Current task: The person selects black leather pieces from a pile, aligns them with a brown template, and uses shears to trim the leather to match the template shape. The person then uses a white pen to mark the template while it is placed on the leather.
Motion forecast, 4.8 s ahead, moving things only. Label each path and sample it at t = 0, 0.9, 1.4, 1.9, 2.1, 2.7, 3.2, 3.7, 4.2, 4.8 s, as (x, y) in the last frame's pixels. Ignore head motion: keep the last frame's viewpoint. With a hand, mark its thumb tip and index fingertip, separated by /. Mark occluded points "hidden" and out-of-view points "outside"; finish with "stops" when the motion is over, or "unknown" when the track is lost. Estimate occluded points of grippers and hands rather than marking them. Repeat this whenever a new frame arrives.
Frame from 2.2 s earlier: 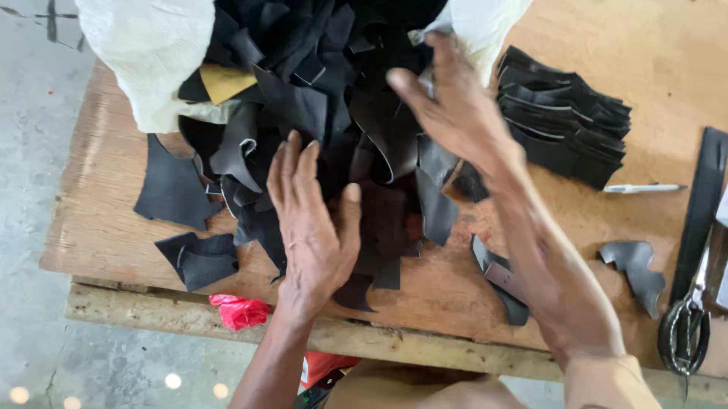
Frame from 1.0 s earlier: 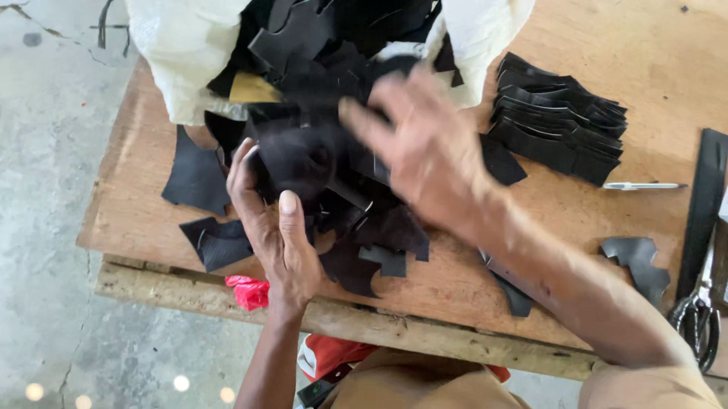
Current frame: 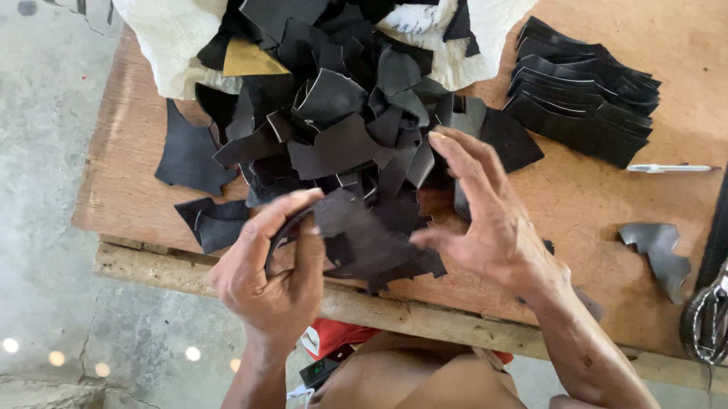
brown strap template: hidden hidden (537, 257) (603, 221) (612, 222) (640, 230) (620, 242) (572, 242) (575, 239) (587, 257)
notched bow-shaped black leather piece: (362, 236) (457, 212) (502, 209) (549, 234) (563, 230) (550, 223) (545, 215) (539, 222) stops
tapered curved black leather piece: (524, 282) (524, 282) (524, 282) (497, 262) (489, 257) (425, 250) (387, 242) stops
left hand: (312, 213)/(299, 189) (439, 228)/(442, 187) (474, 229)/(481, 181) (537, 275)/(550, 208) (515, 266)/(535, 210) (465, 242)/(500, 212) (545, 297)/(553, 246) (535, 302)/(550, 256) stops
right hand: (415, 236)/(436, 141) (495, 207)/(476, 171) (546, 278)/(564, 245) (570, 240)/(586, 237) (576, 238)/(604, 245) (623, 248)/(649, 221) (622, 263)/(644, 237) (587, 264)/(590, 238) (588, 262)/(591, 236) (601, 279)/(604, 255)

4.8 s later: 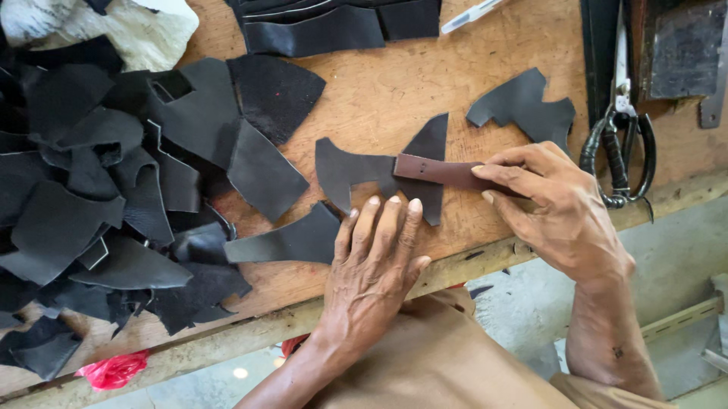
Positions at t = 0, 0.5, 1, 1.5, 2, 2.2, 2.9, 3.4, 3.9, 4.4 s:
brown strap template: (466, 175) (461, 174) (499, 129) (371, 140) (255, 92) (184, 99) hidden outside outside hidden
notched bow-shaped black leather piece: (384, 170) (384, 169) (377, 172) (377, 174) (268, 201) (262, 254) (253, 339) stops
rectangular black leather piece: hidden hidden hidden hidden hidden hidden hidden outside outside (17, 269)
left hand: (426, 259)/(414, 205) (426, 258)/(415, 206) (384, 232)/(362, 182) (324, 220)/(316, 172) (273, 281)/(246, 249) (260, 295)/(227, 268) outside outside outside outside
right hand: (490, 197)/(479, 168) (482, 196)/(468, 165) (515, 165)/(525, 138) (399, 163)/(412, 135) (308, 127)/(350, 101) (270, 118)/(298, 99) outside outside outside outside

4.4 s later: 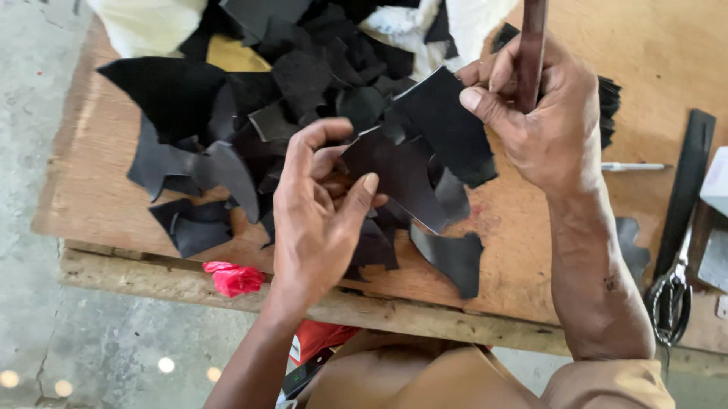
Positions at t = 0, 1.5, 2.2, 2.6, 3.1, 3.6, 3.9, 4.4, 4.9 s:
brown strap template: (531, 51) (657, 225) (624, 227) stops
black-handled shears: (675, 282) (675, 282) (675, 282) (660, 321) (569, 300) (544, 308) (536, 311) (538, 312) (561, 331)
rectangular black leather piece: (450, 125) (549, 227) (541, 240) (558, 217) (557, 221) (549, 222) (548, 223) (544, 236) (546, 243)
Y-shaped black leather piece: (398, 173) (425, 162) stops
left hand: (376, 175)/(358, 133) (526, 259)/(548, 230) (542, 252)/(543, 241) (583, 229)/(570, 230) (582, 232)/(571, 234) (571, 233)/(561, 236) (570, 234)/(559, 235) (565, 248)/(553, 249) (563, 253)/(551, 244)
right hand: (461, 96)/(497, 91) (584, 261)/(615, 238) (634, 310)/(667, 310) (624, 350)/(601, 333) (545, 323)/(536, 324) (518, 325)/(526, 332) (512, 326)/(520, 336) (513, 325)/(525, 338) (536, 321)/(553, 333)

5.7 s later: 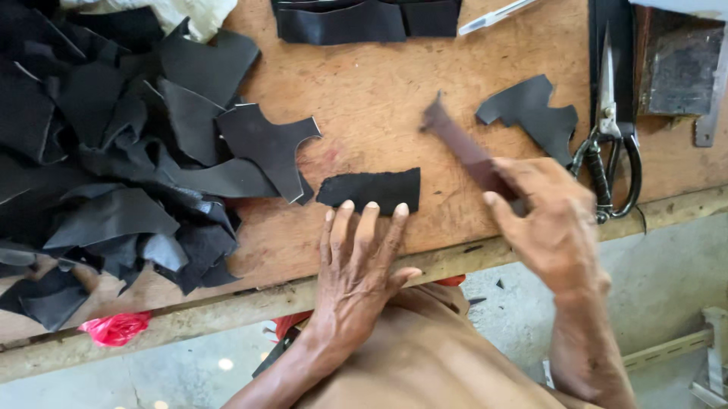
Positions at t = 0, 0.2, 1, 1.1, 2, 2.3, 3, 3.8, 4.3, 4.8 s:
brown strap template: (472, 156) (499, 164) (402, 196) (395, 194) (396, 194) (396, 191) (383, 186) (354, 189) (374, 184) (398, 186)
Y-shaped black leather piece: (271, 145) (271, 145) (271, 145) (271, 145) (271, 145) (271, 145) (271, 145) (271, 145) (438, 54) (494, 155)
left hand: (415, 270)/(404, 212) (414, 272)/(400, 213) (347, 223)/(322, 183) (328, 199)/(320, 177) (405, 286)/(389, 225) (405, 279)/(388, 213) (409, 268)/(385, 209) (406, 264)/(379, 206) (404, 264)/(379, 204) (413, 256)/(392, 202)
right hand: (487, 197)/(499, 159) (523, 197)/(531, 166) (440, 211)/(426, 181) (440, 210)/(423, 181) (435, 206)/(433, 171) (434, 207)/(434, 171) (410, 225)/(405, 159) (321, 158)/(317, 108) (431, 78)/(438, 47) (523, 155)/(517, 136)

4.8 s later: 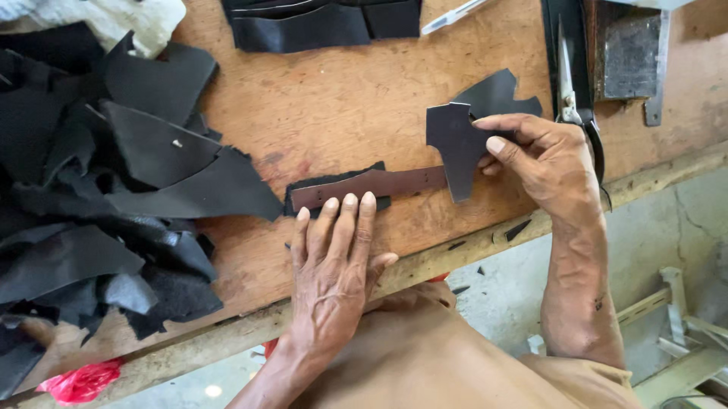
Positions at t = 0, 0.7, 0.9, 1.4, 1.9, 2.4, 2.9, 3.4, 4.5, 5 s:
brown strap template: (370, 186) (402, 176) (403, 176) (389, 180) (386, 179) (383, 178) (455, 218) stops
black-handled shears: (570, 119) (570, 119) (570, 119) (570, 119) (570, 119) (570, 119) (570, 119) (570, 119) (550, 224) (455, 286)
Y-shaped black leather piece: (461, 142) (499, 172) (499, 171) (480, 165) (436, 166) (433, 180) (449, 189) (433, 234) (385, 237) (394, 245)
left hand: (392, 254)/(365, 201) (386, 243)/(375, 201) (385, 241)/(376, 201) (371, 239)/(370, 201) (371, 237)/(371, 200) (370, 238)/(371, 200) (368, 241)/(356, 210) (395, 219)/(388, 204) (402, 209)/(409, 209) (415, 219)/(420, 217)
right hand: (490, 141)/(482, 121) (510, 147)/(495, 139) (496, 146)/(484, 132) (470, 139)/(462, 112) (423, 140)/(417, 115) (426, 156)/(420, 130) (445, 157)/(443, 144) (497, 197)/(492, 184) (515, 277)/(520, 247) (446, 346)/(451, 311)

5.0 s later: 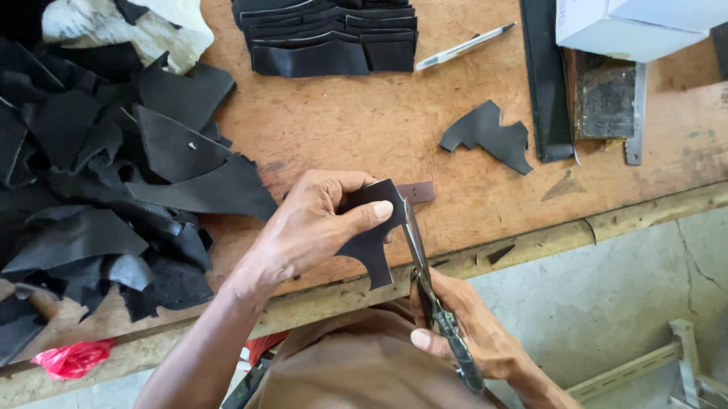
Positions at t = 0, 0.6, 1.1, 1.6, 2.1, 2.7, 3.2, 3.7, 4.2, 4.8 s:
brown strap template: (416, 193) (416, 193) (416, 193) (416, 193) (416, 193) (416, 193) (383, 179) (351, 179) (347, 176) (340, 180)
black-handled shears: (424, 278) (415, 278) (409, 292) (411, 302) (551, 150) stops
Y-shaped black leather piece: (367, 233) (363, 234) (360, 240) (369, 271) (415, 251) (487, 195) (440, 181) (406, 172) (403, 170) (392, 175)
left hand: (387, 209)/(393, 211) (382, 211)/(391, 213) (375, 221)/(382, 225) (387, 252)/(393, 256) (398, 248)/(384, 236) (392, 230)/(400, 204) (374, 212)/(373, 179) (361, 253)/(354, 212) (363, 251)/(358, 212) (353, 257)/(359, 210)
right hand: (412, 335)/(424, 310) (410, 314)/(424, 310) (398, 315)/(414, 316) (409, 324)/(413, 324) (537, 196)/(568, 170) (506, 194)/(517, 163) (453, 180)/(458, 157) (421, 172)/(424, 153) (426, 201)/(416, 157) (412, 220)/(405, 159)

